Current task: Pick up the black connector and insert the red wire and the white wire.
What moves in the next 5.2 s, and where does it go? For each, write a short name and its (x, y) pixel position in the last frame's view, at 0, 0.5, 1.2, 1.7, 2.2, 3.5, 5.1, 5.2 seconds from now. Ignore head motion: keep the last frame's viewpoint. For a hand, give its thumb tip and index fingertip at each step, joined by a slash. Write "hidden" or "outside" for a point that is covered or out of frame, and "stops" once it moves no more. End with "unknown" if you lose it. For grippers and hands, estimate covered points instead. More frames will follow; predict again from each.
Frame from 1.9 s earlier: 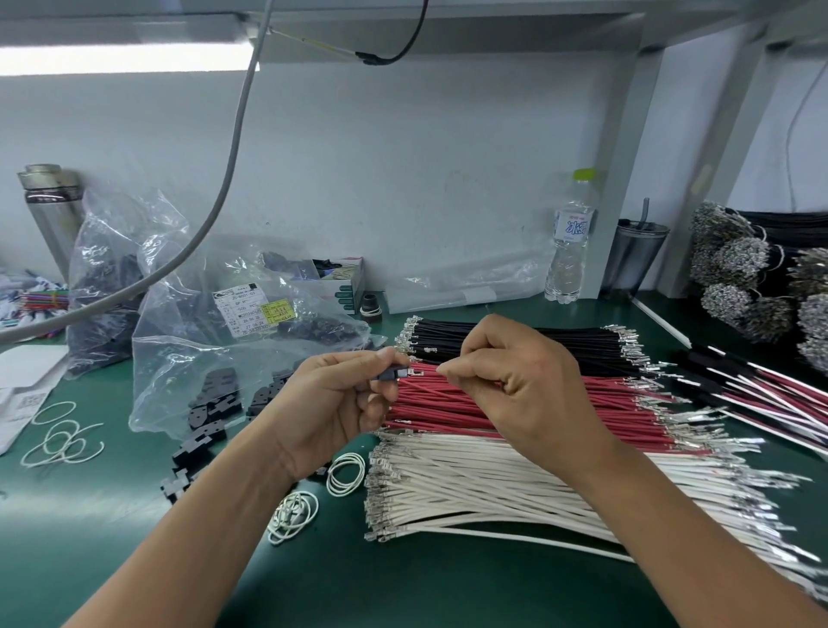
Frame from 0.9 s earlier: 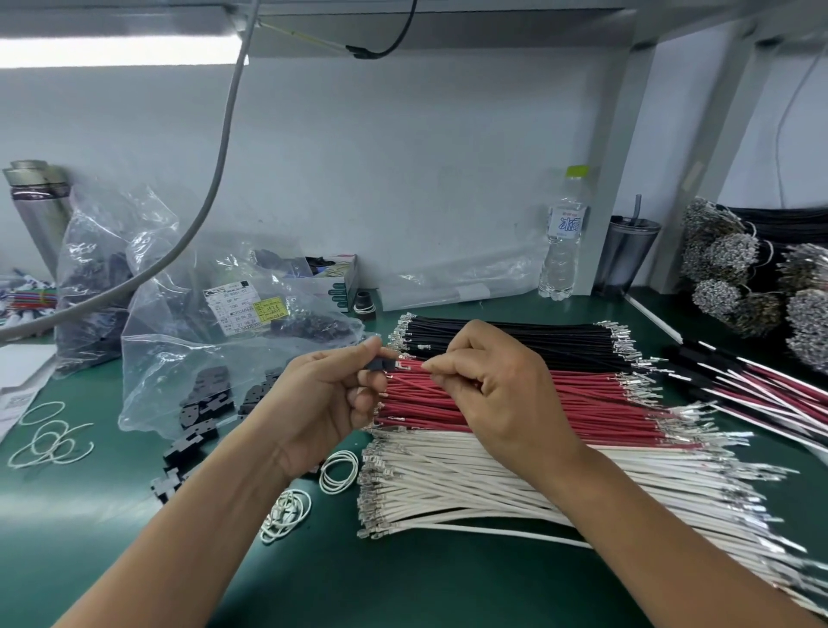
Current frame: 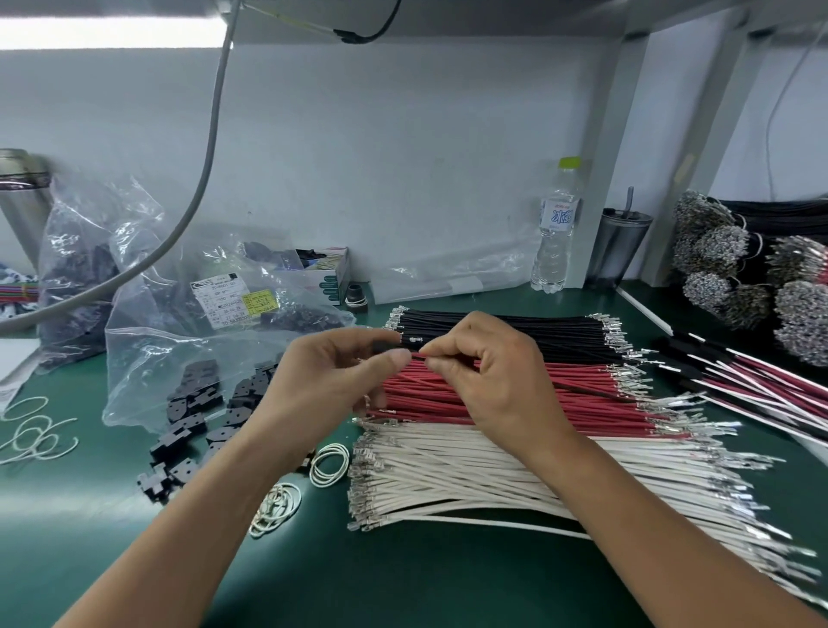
black connector: (388, 348) (391, 367) (389, 359) (391, 362) (393, 360) (396, 372) hidden hidden
red wire: (419, 356) (415, 373) (504, 369) hidden hidden hidden hidden hidden
black wire: (576, 386) (572, 398) (446, 371) hidden hidden hidden hidden hidden
white wire: hidden hidden (430, 464) (440, 359) (436, 368) (426, 378) hidden hidden
left hand: (401, 352)/(405, 345) (407, 378)/(410, 370) (402, 368)/(400, 364) (404, 373)/(404, 360) (404, 371)/(405, 361) (414, 386)/(411, 387) (339, 382)/(347, 369) (333, 374)/(341, 362)
right hand: (428, 360)/(422, 354) (419, 376)/(424, 381) (414, 461)/(426, 445) (457, 360)/(453, 372) (444, 379)/(451, 379) (434, 380)/(439, 385) (646, 327)/(636, 320) (523, 318)/(514, 318)

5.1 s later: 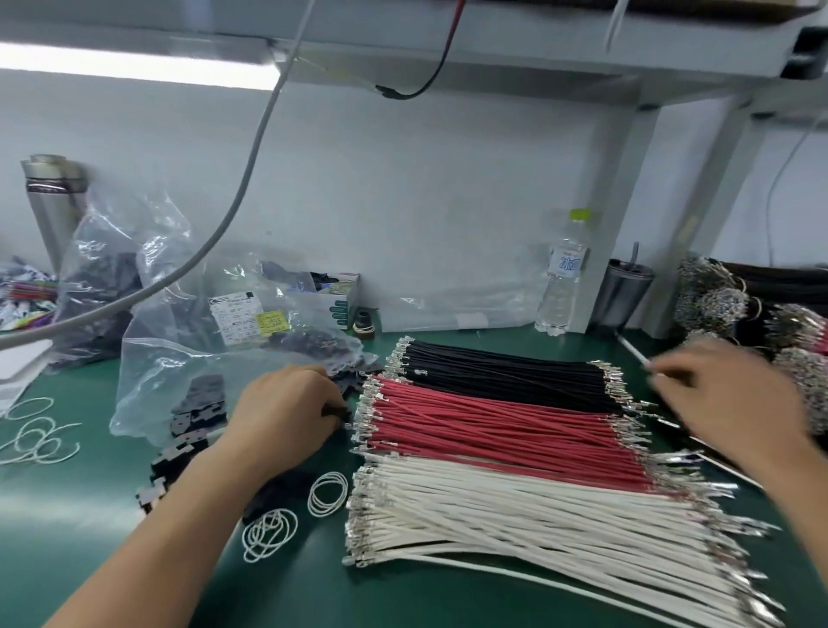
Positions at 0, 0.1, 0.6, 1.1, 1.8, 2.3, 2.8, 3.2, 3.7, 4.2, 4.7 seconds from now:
black connector: hidden (331, 402) (334, 381) (382, 377) (398, 385) (400, 394) (401, 394) (398, 404) (377, 365) (358, 356) (401, 373)
black wire: hidden hidden hidden (439, 386) (445, 385) (443, 397) (431, 400) (424, 407) (420, 370) (500, 372) hidden
left hand: (343, 408)/(352, 396) (338, 400)/(347, 389) (347, 386)/(350, 361) (391, 394)/(387, 373) (406, 405)/(405, 379) (407, 413)/(404, 391) (407, 410)/(404, 388) (407, 418)/(408, 394) (393, 376)/(387, 360) (368, 360)/(362, 345) (396, 380)/(405, 370)
right hand: (648, 381)/(638, 373) (528, 361)/(519, 360) (456, 355)/(451, 357) (453, 385)/(459, 391) (465, 390)/(456, 380) (457, 404)/(448, 394) (438, 405)/(436, 402) (431, 404)/(434, 410) (440, 382)/(444, 377) (440, 391)/(428, 391) (446, 399)/(430, 389)

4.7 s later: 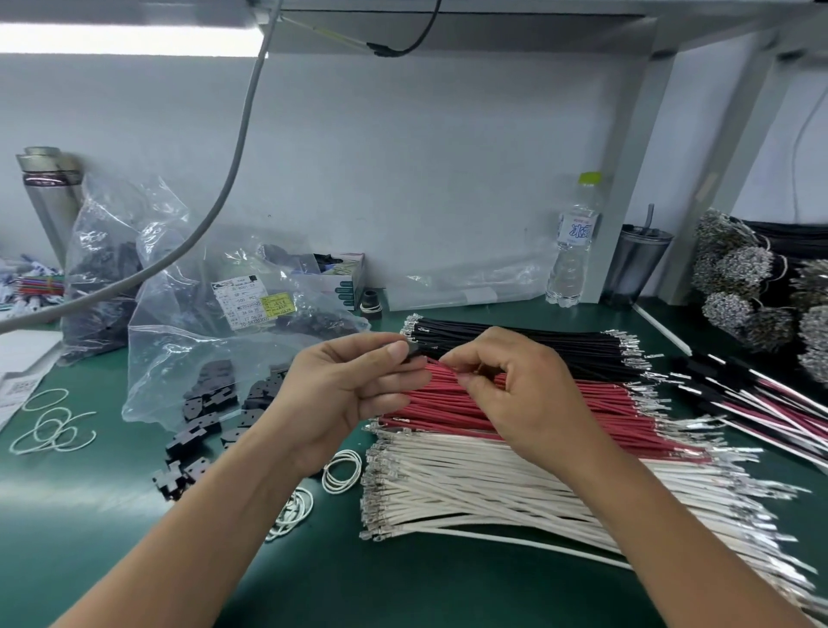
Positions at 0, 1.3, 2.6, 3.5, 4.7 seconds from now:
black connector: (409, 347) (399, 348) (405, 371) stops
red wire: (446, 368) (442, 354) (601, 386) (456, 376) hidden
left hand: (404, 354)/(413, 345) (392, 339)/(410, 340) (410, 358)/(419, 372) (413, 385)/(414, 375) (413, 389)/(413, 370)
right hand: (457, 373)/(439, 363) (459, 356)/(450, 348) (460, 364)/(451, 358) (446, 389)/(452, 380) (457, 389)/(442, 388)

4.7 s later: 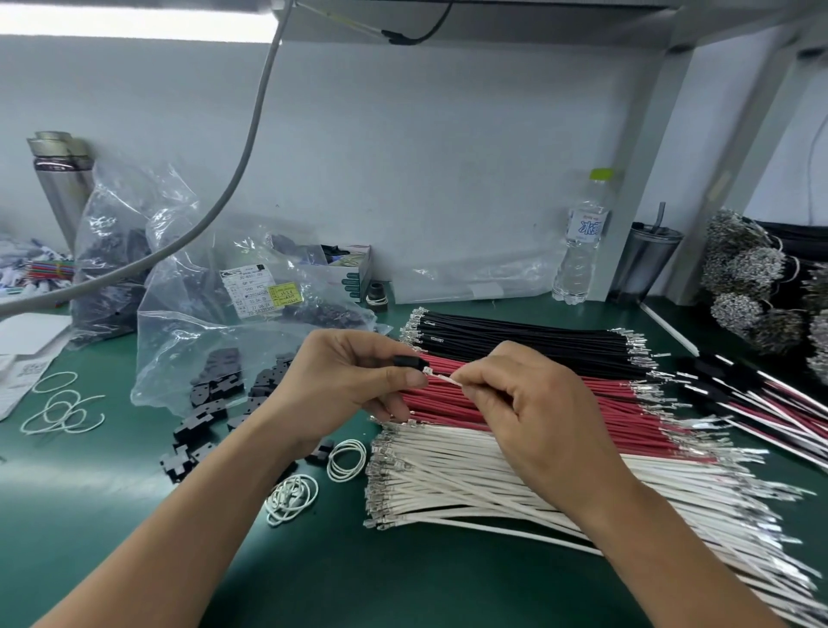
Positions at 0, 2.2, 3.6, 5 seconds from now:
black connector: hidden hidden (374, 338) (402, 354)

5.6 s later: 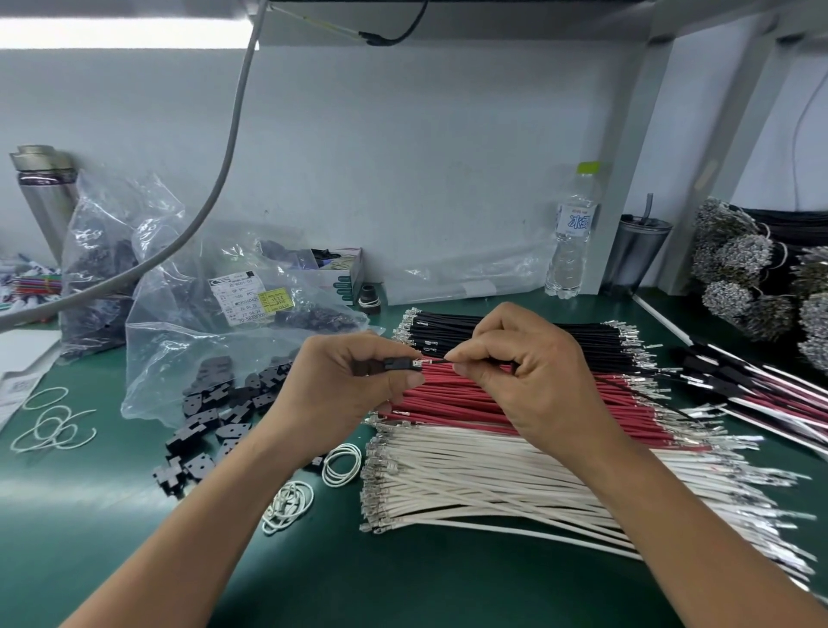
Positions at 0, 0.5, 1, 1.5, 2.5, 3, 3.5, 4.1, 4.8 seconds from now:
black connector: (395, 364) (403, 386) (399, 374) (383, 345) (393, 355) (391, 355) (402, 362) (401, 372) (395, 359)
black wire: (442, 361) (474, 385) (453, 375) hidden hidden hidden hidden hidden (496, 387)
red wire: hidden hidden hidden hidden (433, 358) (427, 354) (422, 363) (427, 379) (508, 376)
left hand: (416, 381)/(419, 356) (426, 396)/(436, 383) (420, 380)/(430, 375) (392, 346)/(395, 336) (388, 345)/(406, 348) (389, 343)/(409, 347) (405, 345)/(420, 360) (410, 382)/(418, 375) (400, 366)/(402, 363)
right hand: (452, 364)/(446, 357) (441, 384)/(432, 379) (434, 372)/(431, 371) (411, 391)/(414, 388) (441, 362)/(439, 358) (439, 360)/(438, 356) (424, 370)/(425, 370) (433, 376)/(437, 383) (415, 459)/(420, 454)

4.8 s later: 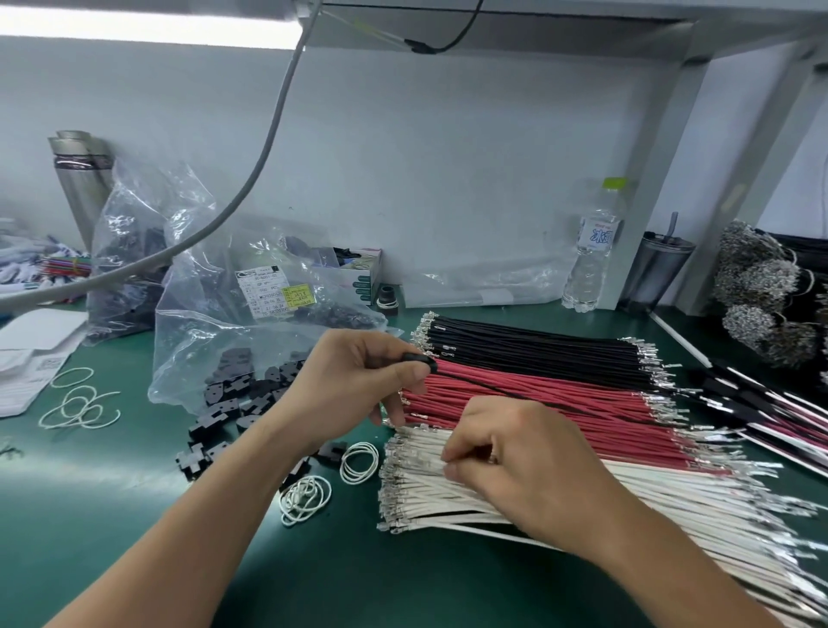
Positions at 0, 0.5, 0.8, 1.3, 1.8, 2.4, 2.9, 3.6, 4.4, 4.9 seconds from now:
black connector: (418, 361) (418, 366) (419, 367) (419, 380) (409, 379) (422, 376) (427, 371) (434, 377) (436, 374) hidden
black wire: (517, 396) (467, 385) (465, 384) hidden hidden hidden hidden hidden hidden hidden
white wire: (440, 464) (444, 424) (436, 435) (443, 421) (461, 385) (455, 390) (459, 385) (462, 386) (459, 380) hidden
left hand: (422, 369)/(425, 366) (421, 373)/(425, 367) (425, 375)/(428, 368) (416, 383)/(445, 375) (442, 393)/(437, 398) (430, 399)/(438, 367) (435, 391)/(439, 368) (448, 395)/(447, 374) (446, 391)/(450, 371) unknown
right hand: (435, 462)/(440, 458) (452, 426)/(449, 436) (443, 433)/(437, 436) (453, 424)/(445, 423) (466, 396)/(460, 378) (467, 395)/(460, 391) (477, 386)/(471, 386) (480, 384)/(478, 381) (470, 373)/(479, 386) unknown

